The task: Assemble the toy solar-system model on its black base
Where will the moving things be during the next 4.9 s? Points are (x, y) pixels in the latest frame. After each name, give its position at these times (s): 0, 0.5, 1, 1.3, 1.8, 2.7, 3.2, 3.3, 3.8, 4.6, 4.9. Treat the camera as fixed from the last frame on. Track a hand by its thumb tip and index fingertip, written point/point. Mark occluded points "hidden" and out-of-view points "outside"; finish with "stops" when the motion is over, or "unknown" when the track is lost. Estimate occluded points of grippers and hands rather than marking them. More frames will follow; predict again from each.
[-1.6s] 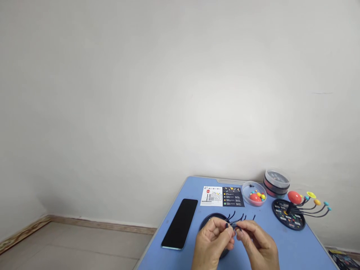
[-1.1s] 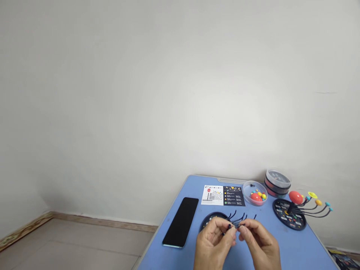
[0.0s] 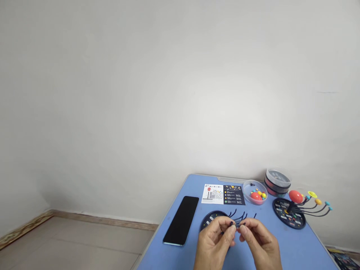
short black curved planet arm: (237, 226) (237, 225) (242, 222) (242, 222) (242, 222) (245, 222) (242, 223) (242, 223) (243, 221) (241, 224) (241, 225)
left hand: (237, 224)/(236, 229) (241, 226)/(234, 231) (243, 222)/(242, 224) (244, 220)/(242, 224) (244, 219)/(238, 222) (245, 225)/(241, 225) (238, 215)/(241, 215) (238, 216)/(241, 214) (241, 223)/(245, 220) (242, 228)/(239, 225) (242, 228)/(237, 225)
right hand: (242, 227)/(240, 230) (241, 228)/(238, 232) (248, 224)/(245, 222) (249, 228)/(249, 229) (248, 225)/(245, 225) (251, 226)/(249, 228) (247, 227)/(245, 231) (248, 226)/(246, 230) (251, 225)/(248, 229) (245, 228)/(244, 230) (245, 226)/(245, 230)

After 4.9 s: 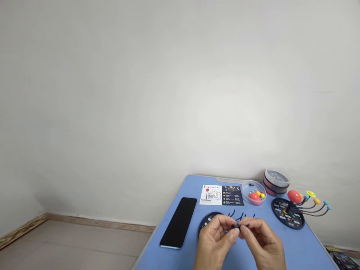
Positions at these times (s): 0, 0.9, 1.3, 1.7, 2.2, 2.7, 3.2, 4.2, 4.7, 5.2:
short black curved planet arm: (239, 227) (237, 232) (236, 233) (229, 238) (223, 215) (223, 216) stops
left hand: (240, 229)/(235, 226) (236, 231)/(233, 231) (236, 231)/(233, 232) (226, 239)/(225, 241) (219, 216)/(219, 215) (220, 216)/(219, 217) (219, 218)/(218, 218) stops
right hand: (243, 227)/(243, 231) (244, 233)/(244, 240) (242, 234)/(240, 242) (233, 236)/(230, 237) (228, 212)/(223, 212) (227, 212)/(222, 212) (228, 212)/(221, 211) (243, 205)/(238, 199) (273, 201)/(271, 196) (258, 192)/(256, 193)

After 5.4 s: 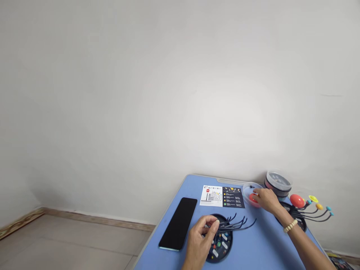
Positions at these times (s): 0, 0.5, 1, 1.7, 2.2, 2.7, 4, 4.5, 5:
red sun half-shell: (253, 198) (253, 198) (250, 191) (252, 196) stops

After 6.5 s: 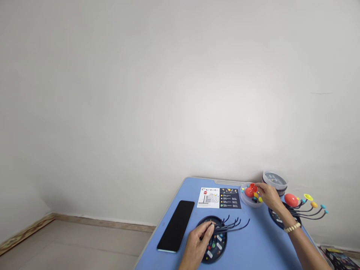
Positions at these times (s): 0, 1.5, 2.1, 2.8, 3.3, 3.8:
red sun half-shell: (249, 193) (246, 192) (245, 191) (227, 222) (234, 230) (243, 233)
red sun half-shell: (254, 187) (249, 187) (249, 185) (229, 204) (223, 210) (227, 222)
left hand: (213, 225)/(217, 230) (213, 225)/(216, 226) (199, 219)/(206, 220) (224, 201)/(230, 198) (219, 205)/(226, 202) (221, 216)/(227, 208)
right hand: (258, 188)/(253, 187) (247, 195)/(246, 184) (247, 193)/(245, 182) (231, 223)/(225, 206) (236, 229)/(233, 207) (253, 234)/(244, 212)

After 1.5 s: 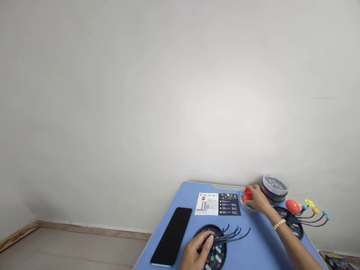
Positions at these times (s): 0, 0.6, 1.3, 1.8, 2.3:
red sun half-shell: (246, 198) (245, 199) (228, 245) (239, 260) (252, 268)
red sun half-shell: (249, 193) (249, 191) (230, 215) (224, 222) (229, 236)
left hand: (212, 236)/(216, 236) (197, 230)/(205, 230) (225, 211)/(231, 207) (220, 215)/(227, 212) (222, 228)/(228, 219)
right hand: (247, 201)/(246, 189) (247, 199)/(245, 187) (233, 234)/(226, 216) (239, 243)/(234, 217) (257, 249)/(247, 222)

